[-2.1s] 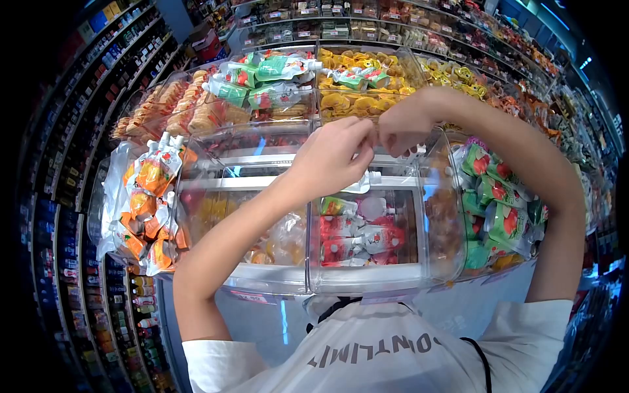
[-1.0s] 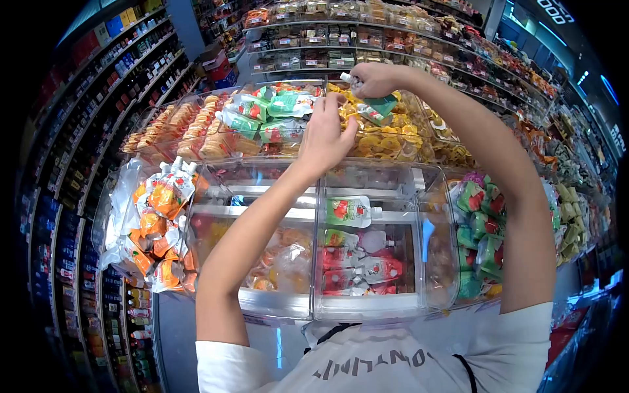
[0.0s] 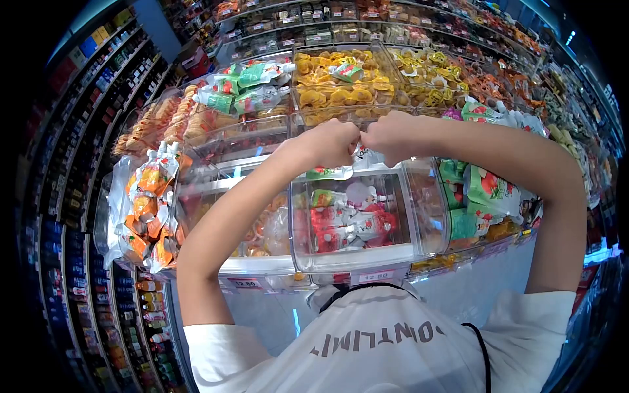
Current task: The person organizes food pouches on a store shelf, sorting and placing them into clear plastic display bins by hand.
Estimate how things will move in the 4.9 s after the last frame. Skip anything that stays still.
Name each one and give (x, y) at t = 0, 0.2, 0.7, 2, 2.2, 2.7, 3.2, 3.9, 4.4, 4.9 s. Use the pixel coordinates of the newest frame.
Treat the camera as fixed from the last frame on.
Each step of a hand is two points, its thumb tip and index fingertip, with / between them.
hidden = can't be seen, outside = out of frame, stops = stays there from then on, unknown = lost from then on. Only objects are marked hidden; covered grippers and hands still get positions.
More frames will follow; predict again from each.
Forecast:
green and white jelly pouch: hidden hidden hidden hidden hidden (475, 246) (479, 261) (317, 185) (324, 188) (331, 192)
left hand: (346, 163)/(344, 151) (332, 170)/(337, 153) (340, 178)/(342, 163) (433, 290)/(440, 276) (458, 288)/(474, 271) (465, 279)/(470, 267) (471, 291)/(487, 284) (351, 192)/(356, 178) (337, 205)/(337, 185) (374, 176)/(371, 151)
right hand: (394, 160)/(374, 141) (396, 170)/(388, 151) (399, 178)/(388, 156) (449, 241)/(434, 218) (450, 236)/(435, 215) (476, 229)/(477, 208) (484, 227)/(485, 214) (474, 219)/(477, 202) (484, 233)/(483, 207) (489, 221)/(486, 207)

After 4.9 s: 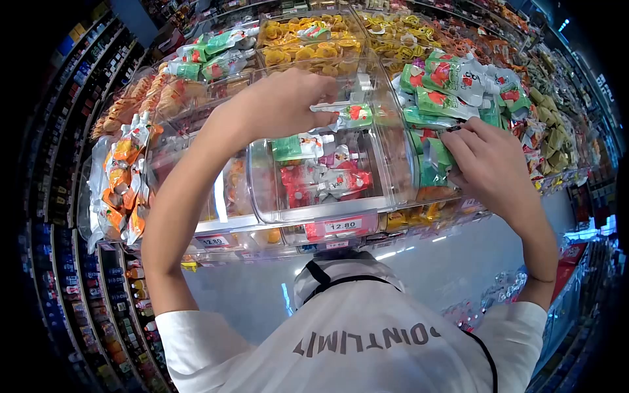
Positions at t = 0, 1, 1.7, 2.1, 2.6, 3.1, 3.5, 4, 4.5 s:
green and white jelly pouch: (299, 147) (299, 147) (309, 150) (315, 148) (312, 149) hidden hidden hidden hidden
green strawberry jelly pouch: (439, 152) (335, 130) (341, 147) (338, 144) (337, 147) (335, 150) (336, 150) (340, 148) (361, 140)
left hand: (331, 117)/(328, 95) (333, 135)/(332, 116) (283, 166)/(300, 144) (274, 163)/(293, 145) (274, 162)/(293, 144) (279, 155)/(292, 144) (290, 158)/(291, 142) (315, 150)/(310, 145) (336, 167)/(332, 134)
right hand: (461, 163)/(454, 145) (361, 143)/(351, 127) (356, 142)/(357, 143) (356, 144)/(357, 143) (360, 146)/(355, 141) (351, 146)/(352, 146) (354, 147)/(353, 146) (355, 148)/(355, 141) (444, 72)/(449, 58)

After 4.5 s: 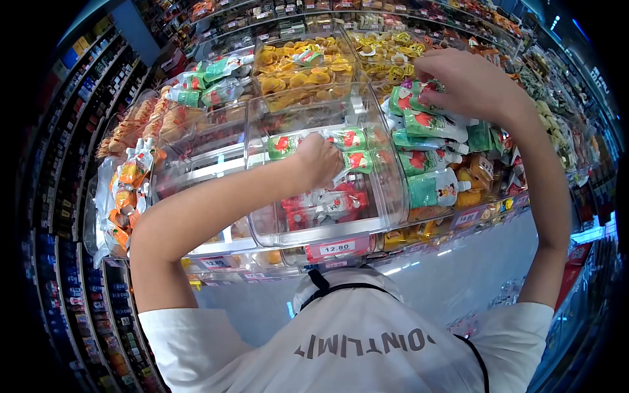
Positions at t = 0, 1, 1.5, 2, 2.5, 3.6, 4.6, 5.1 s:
green strawberry jelly pouch: (432, 95) (459, 108) (355, 159) (314, 193) (313, 194) (297, 219) stops
green and white jelly pouch: hidden hidden hidden (435, 127) (427, 123) (422, 117) (341, 182) (338, 192)
left hand: (331, 191)/(327, 158) (454, 121)/(461, 66) (332, 181)/(340, 142) (293, 203)/(299, 182) (300, 194)/(308, 177) (424, 145)/(423, 105) (296, 204)/(295, 197) (291, 213)/(299, 194)
right hand: (428, 94)/(433, 78) (482, 106)/(483, 91) (403, 135)/(408, 129) (352, 167)/(354, 161) (440, 120)/(438, 110) (436, 101)/(434, 71) (358, 184)/(350, 178) (354, 198)/(347, 185)

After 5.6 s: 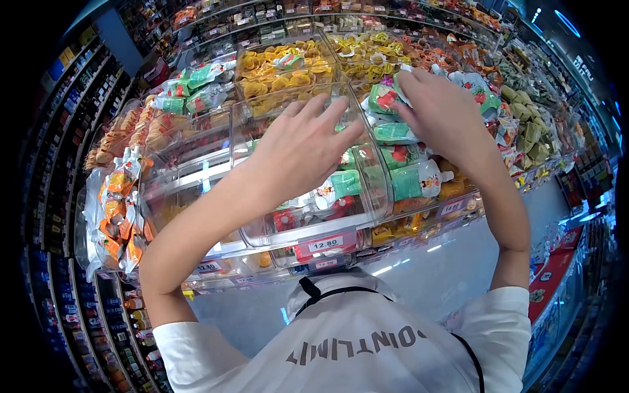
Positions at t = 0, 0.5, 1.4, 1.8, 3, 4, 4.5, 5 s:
green strawberry jelly pouch: (406, 86) (422, 80) (309, 193) (300, 214) (285, 221) stops
green and white jelly pouch: (396, 133) (396, 133) hidden hidden (401, 128) (302, 135) (314, 177) (329, 212)
left hand: (331, 155)/(353, 123) (406, 103)/(425, 49) (289, 217)/(291, 179) (286, 228)/(296, 192) (311, 196)/(325, 173) (305, 127)/(303, 110) (282, 161)/(280, 140) (299, 216)/(298, 208)
right hand: (400, 105)/(409, 89) (445, 85)/(446, 77) (334, 180)/(333, 171) (336, 181)/(337, 169) (424, 123)/(426, 117) (308, 168)/(318, 115) (346, 194)/(332, 179) (347, 211)/(338, 204)

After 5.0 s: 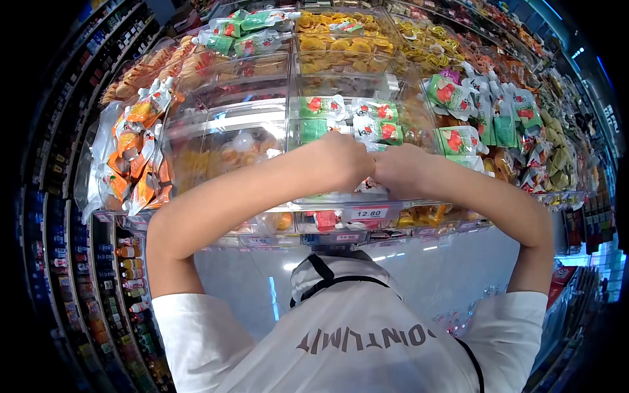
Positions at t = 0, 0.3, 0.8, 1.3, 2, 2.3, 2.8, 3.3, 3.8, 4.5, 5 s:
green and white jelly pouch: (371, 184) (373, 185) (379, 184) (385, 182) stops
green strawberry jelly pouch: (459, 140) (459, 140) (459, 140) (452, 141) (454, 138) (470, 114) (472, 115) (377, 56) (333, 75) (338, 104) (334, 112)
left hand: (344, 180)/(343, 172) (357, 196)/(348, 174) (371, 193)/(357, 174) (389, 155)/(374, 141) (373, 131)/(367, 121) (388, 120)/(391, 105) (442, 116)/(485, 94) (370, 14)/(388, 32) (344, 70)/(339, 67) (316, 106)/(320, 95) (311, 108)/(318, 99)
right hand: (391, 186)/(382, 177) (391, 188)/(384, 179) (398, 189)/(393, 189) (469, 153)/(464, 133) (466, 149)/(463, 124) (471, 120)/(479, 93) (464, 67)/(449, 73) (415, 45)/(386, 76) (348, 64)/(361, 69) (336, 106)/(347, 104) (371, 75)/(368, 67)

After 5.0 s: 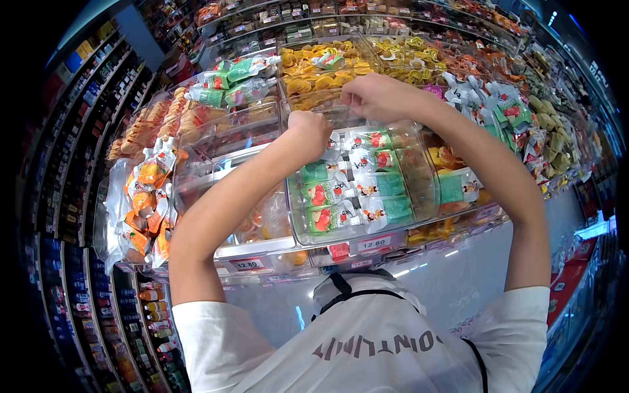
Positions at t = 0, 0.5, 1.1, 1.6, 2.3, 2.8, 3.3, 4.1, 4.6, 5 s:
green strawberry jelly pouch: (432, 112) (430, 114) (446, 71) (384, 112) (366, 133) (365, 138) (364, 137) (412, 132) stops
green and white jelly pouch: hidden hidden hidden hidden (471, 124) (471, 124) (471, 124) (472, 128) (472, 130) (500, 122)
left hand: (306, 151)/(312, 140) (334, 143)/(330, 122) (424, 73)/(413, 61) (358, 111)/(369, 94) (353, 138)/(345, 136) (338, 143)/(337, 130) (318, 165)/(324, 142) (322, 157)/(313, 137) (401, 142)/(396, 120) (445, 189)/(457, 154)
right hand: (356, 111)/(352, 102) (432, 127)/(433, 102) (446, 66)/(437, 57) (389, 131)/(394, 104) (377, 129)/(373, 121) (380, 146)/(365, 122) (382, 144)/(366, 124) (401, 108)/(397, 94) (478, 114)/(490, 113) (520, 109)/(516, 110)

